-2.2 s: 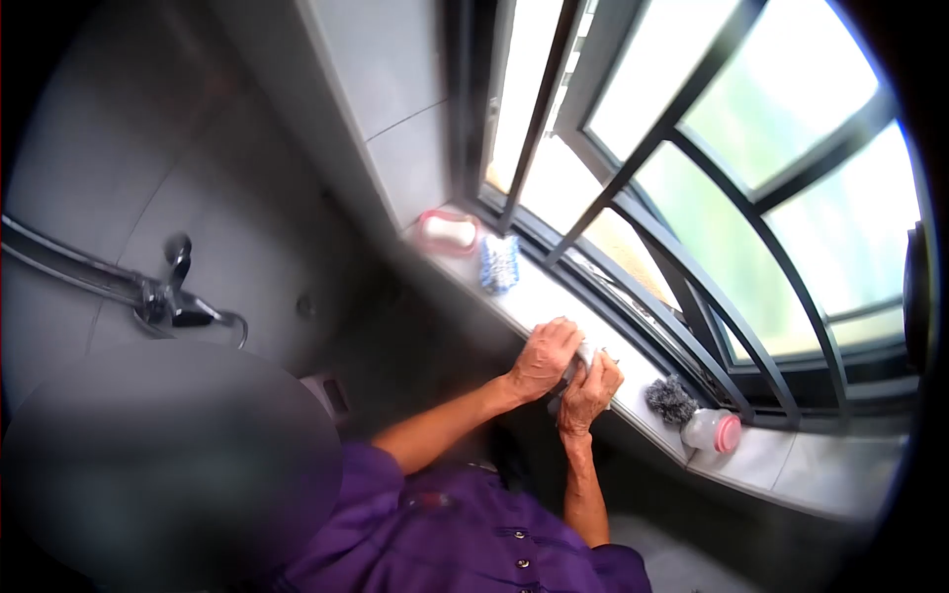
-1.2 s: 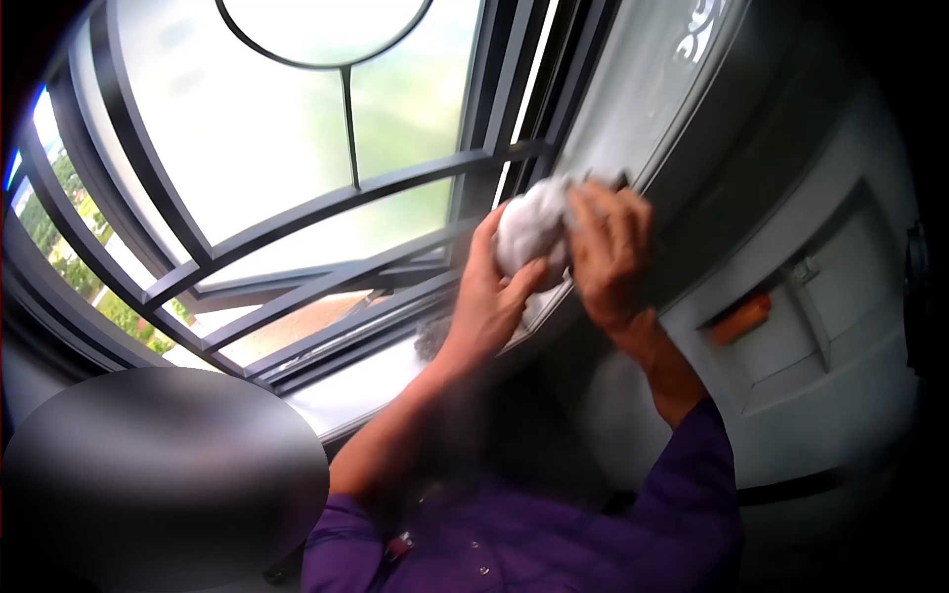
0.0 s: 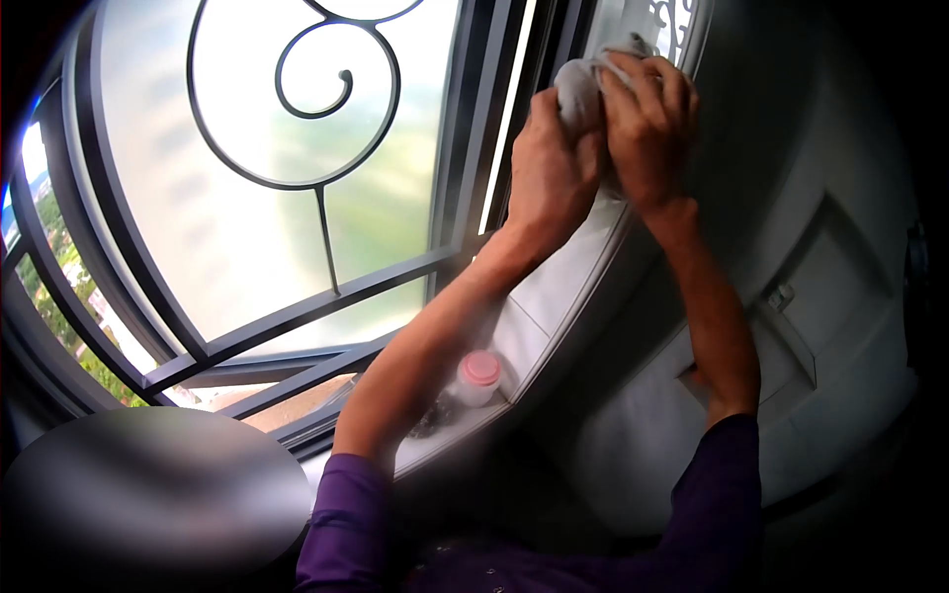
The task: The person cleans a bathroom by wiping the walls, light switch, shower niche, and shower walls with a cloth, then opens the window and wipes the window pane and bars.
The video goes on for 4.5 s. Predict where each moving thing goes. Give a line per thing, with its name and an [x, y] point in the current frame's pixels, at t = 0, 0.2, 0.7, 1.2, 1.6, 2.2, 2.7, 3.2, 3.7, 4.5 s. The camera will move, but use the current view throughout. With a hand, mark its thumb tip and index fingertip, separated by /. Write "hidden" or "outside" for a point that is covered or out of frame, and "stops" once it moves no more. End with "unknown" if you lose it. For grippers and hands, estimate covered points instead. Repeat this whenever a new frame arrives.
white cleaning cloth: [590, 89] [567, 86] [424, 230] [341, 286] [306, 349] [185, 374] [252, 419] [322, 537] [273, 554] hidden
left hand: [589, 132]/[562, 98] [560, 136]/[534, 89] [400, 296]/[378, 261] [319, 340]/[298, 316] [307, 403]/[271, 378] [191, 413]/[156, 391] [253, 449]/[234, 421] [303, 525]/[292, 507] [270, 548]/[254, 535] unknown
right hand: [606, 94]/[608, 72] [571, 102]/[587, 70] [425, 246]/[432, 225] [343, 292]/[353, 271] [311, 351]/[320, 334] [192, 376]/[191, 355] [274, 422]/[263, 405] [324, 511]/[309, 501] [278, 521]/[262, 506] unknown

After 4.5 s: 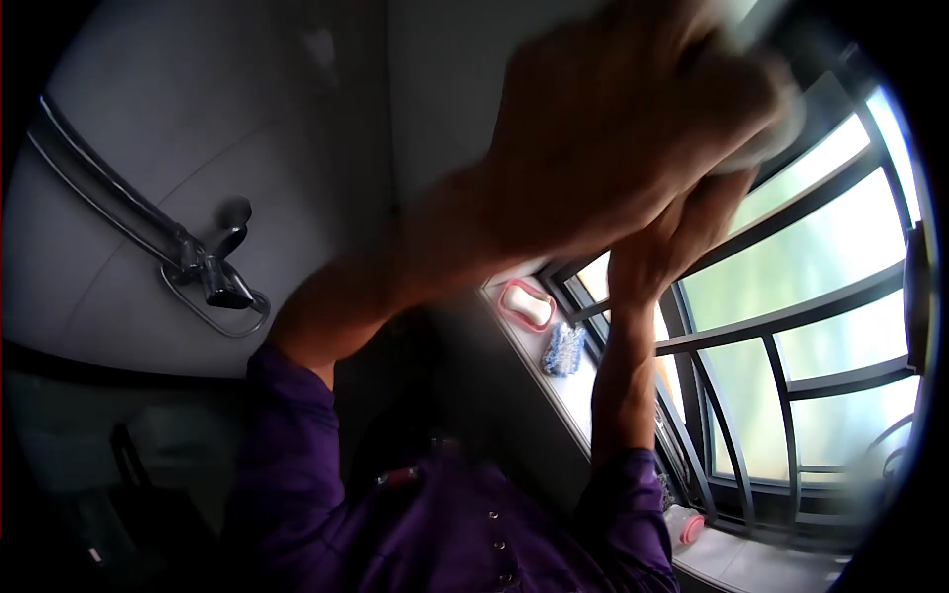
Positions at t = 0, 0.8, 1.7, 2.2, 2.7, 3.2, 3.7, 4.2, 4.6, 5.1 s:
white cleaning cloth: [764, 111] outside [469, 226] [401, 94] [223, 146] [354, 103] [180, 267] [113, 273] [53, 316] [128, 325]
left hand: [704, 116]/[718, 109] [509, 1]/outside [454, 245]/[449, 225] [377, 130]/[374, 98] [213, 174]/[193, 177] [338, 136]/[328, 116] [187, 311]/[126, 305] [94, 310]/[71, 292] [57, 339]/[52, 340] [132, 338]/[136, 330]
right hand: [682, 138]/[730, 108] [491, 22]/outside [436, 251]/[427, 212] [371, 136]/[401, 96] [226, 185]/[210, 164] [350, 127]/[368, 94] [195, 315]/[202, 272] [132, 296]/[148, 264] [64, 325]/[48, 311] [135, 344]/[118, 336]

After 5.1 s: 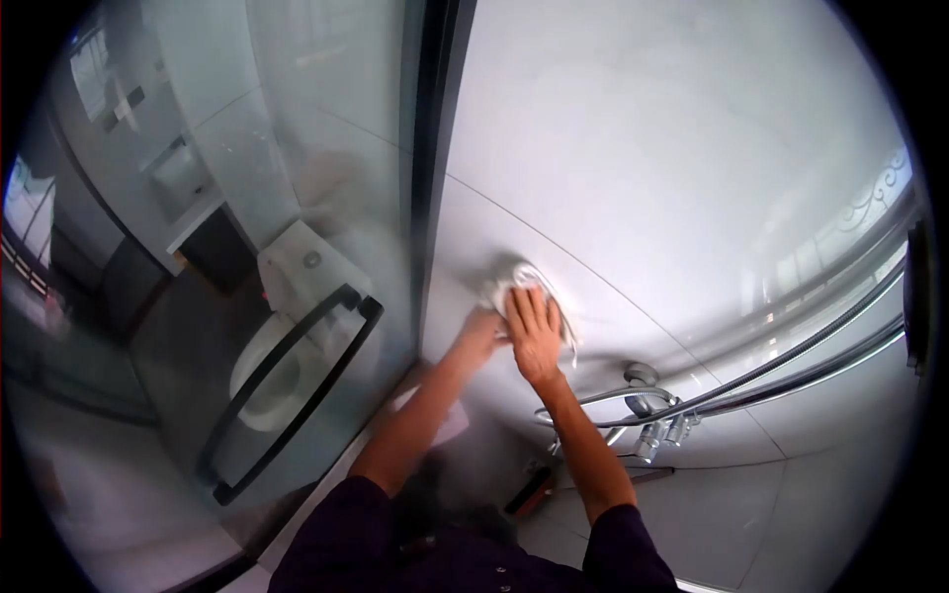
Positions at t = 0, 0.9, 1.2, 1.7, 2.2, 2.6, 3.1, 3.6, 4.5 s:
white cleaning cloth: [522, 299] [540, 532] outside outside outside outside outside outside hidden
left hand: [506, 308]/[509, 302] [541, 497]/[546, 496] [562, 566]/[559, 556] outside outside outside outside unknown
right hand: [509, 324]/[509, 295] [580, 528]/[561, 509] outside/[599, 588] outside unknown

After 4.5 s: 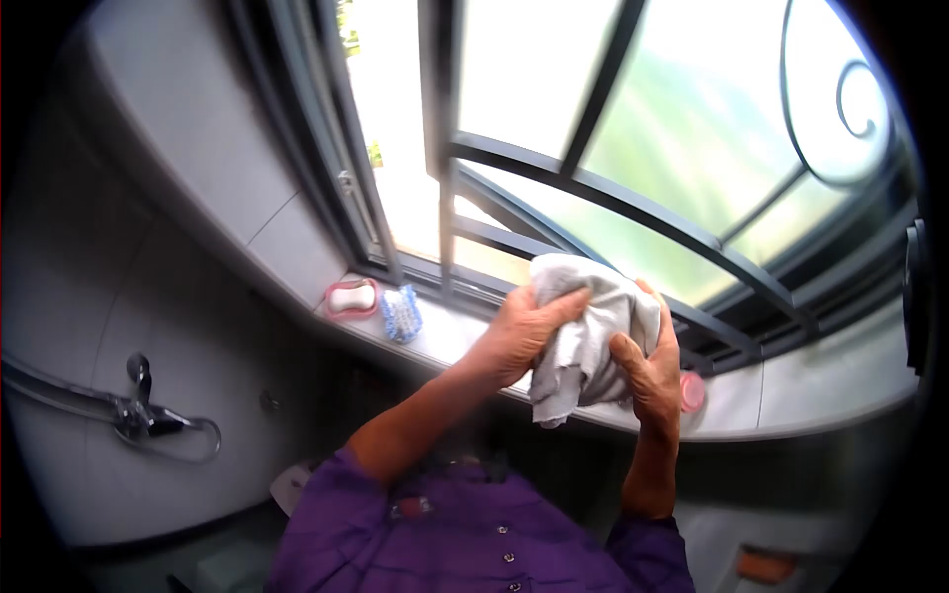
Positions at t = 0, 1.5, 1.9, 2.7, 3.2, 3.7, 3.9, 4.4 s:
white cleaning cloth: [590, 334] [469, 105] [477, 27] [508, 154] [711, 185] [643, 142] [738, 149] [688, 257]
left hand: [583, 296]/[592, 292] [477, 213]/[466, 214] [479, 220]/[468, 222] [474, 227]/[466, 227] [473, 219]/[469, 230] [470, 217]/[465, 231] [472, 216]/[468, 232] [473, 215]/[474, 225]
right hand: [614, 334]/[639, 284] [424, 120]/[413, 115] [511, 25]/[498, 4] [508, 137]/[503, 122] [727, 193]/[736, 174] [654, 137]/[657, 113] [755, 151]/[777, 131] [704, 254]/[699, 242]

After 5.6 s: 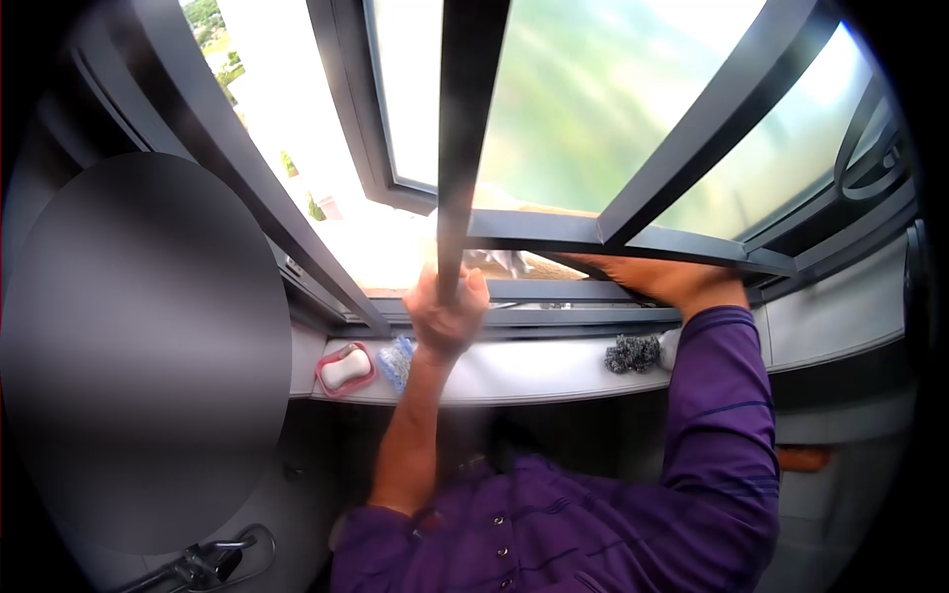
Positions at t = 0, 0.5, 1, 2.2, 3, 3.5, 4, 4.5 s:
white cleaning cloth: [497, 258] [576, 277] [516, 204] [328, 186] [412, 192] hidden [420, 38] [403, 174]
left hand: [474, 274]/[460, 273] [473, 276]/[463, 277] [434, 251]/[456, 240] [359, 173]/[336, 169] [359, 181]/[351, 192] unknown
right hand: [468, 247]/[464, 235] [561, 264]/[556, 255] [531, 179]/[522, 152] [515, 259]/[487, 236] [521, 283]/[509, 268] [512, 273]/[490, 255] [489, 284]/[476, 261] [539, 256]/[537, 247]

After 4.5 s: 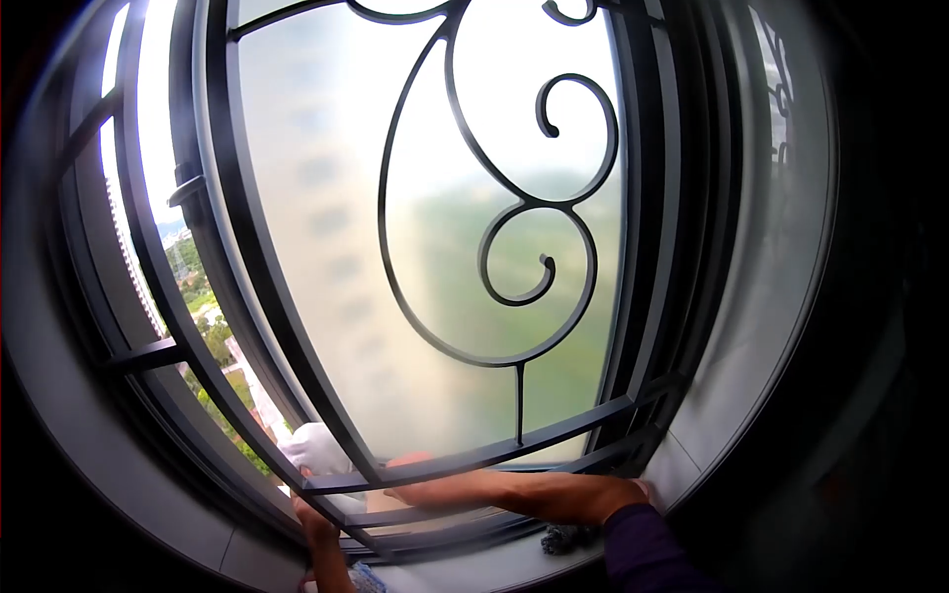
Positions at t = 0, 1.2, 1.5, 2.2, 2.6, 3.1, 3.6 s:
white cleaning cloth: [316, 454] outside outside outside outside outside outside
left hand: [310, 476]/[310, 465] outside outside outside outside [500, 532]/[495, 513] [499, 501]/[484, 486]
right hand: [387, 493]/[394, 488] outside outside outside outside outside outside

